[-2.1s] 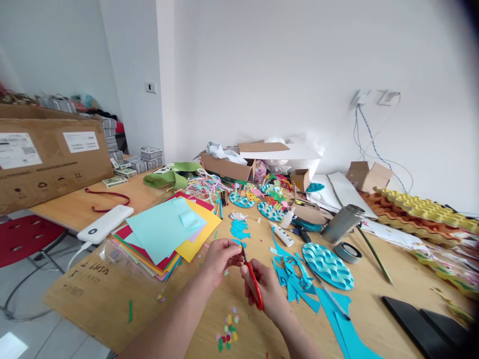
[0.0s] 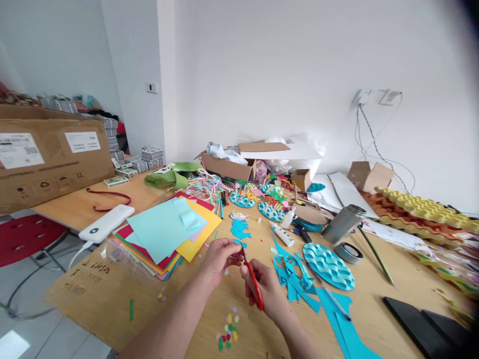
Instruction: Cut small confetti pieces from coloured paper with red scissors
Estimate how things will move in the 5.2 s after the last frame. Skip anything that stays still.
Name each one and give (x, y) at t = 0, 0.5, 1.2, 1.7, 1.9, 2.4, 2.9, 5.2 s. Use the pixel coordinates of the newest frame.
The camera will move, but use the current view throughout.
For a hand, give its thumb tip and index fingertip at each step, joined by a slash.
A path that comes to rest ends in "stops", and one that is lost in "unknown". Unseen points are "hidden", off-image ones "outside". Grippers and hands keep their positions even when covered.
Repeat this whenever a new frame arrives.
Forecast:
red-handled scissors: (252, 276) (253, 277) (253, 277) (253, 276) (253, 277) (253, 277) (252, 276) (260, 268)
right hand: (238, 267)/(248, 280) (239, 268)/(249, 280) (238, 269)/(249, 281) (238, 268)/(250, 281) (238, 268)/(250, 280) (239, 268)/(250, 281) (238, 268)/(251, 281) (248, 258)/(260, 271)

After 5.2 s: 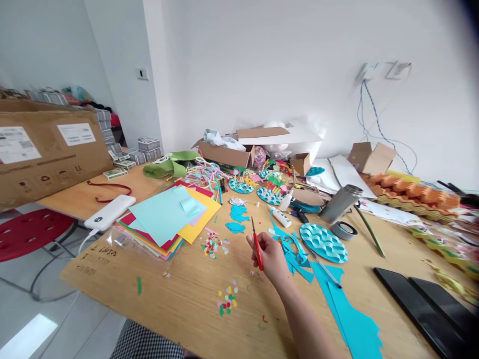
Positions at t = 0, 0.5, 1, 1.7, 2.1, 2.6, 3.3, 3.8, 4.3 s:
right hand: (246, 237)/(257, 249) (245, 237)/(257, 248) (245, 237)/(257, 249) (247, 237)/(256, 249) (247, 237)/(256, 249) (247, 237)/(257, 249) (246, 242)/(251, 239) stops

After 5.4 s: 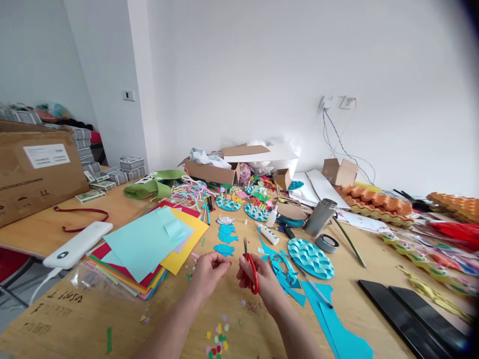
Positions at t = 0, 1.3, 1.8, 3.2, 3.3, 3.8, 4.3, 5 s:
red-handled scissors: (250, 265) (253, 273) (245, 287) (239, 290) stops
small red paper piece: (231, 263) (238, 274) (231, 263) stops
left hand: (231, 263)/(228, 269) (239, 273)/(236, 279) (232, 263)/(230, 266) stops
right hand: (239, 257)/(241, 270) (239, 271)/(246, 269) (231, 275)/(238, 287) (225, 280)/(233, 294) stops

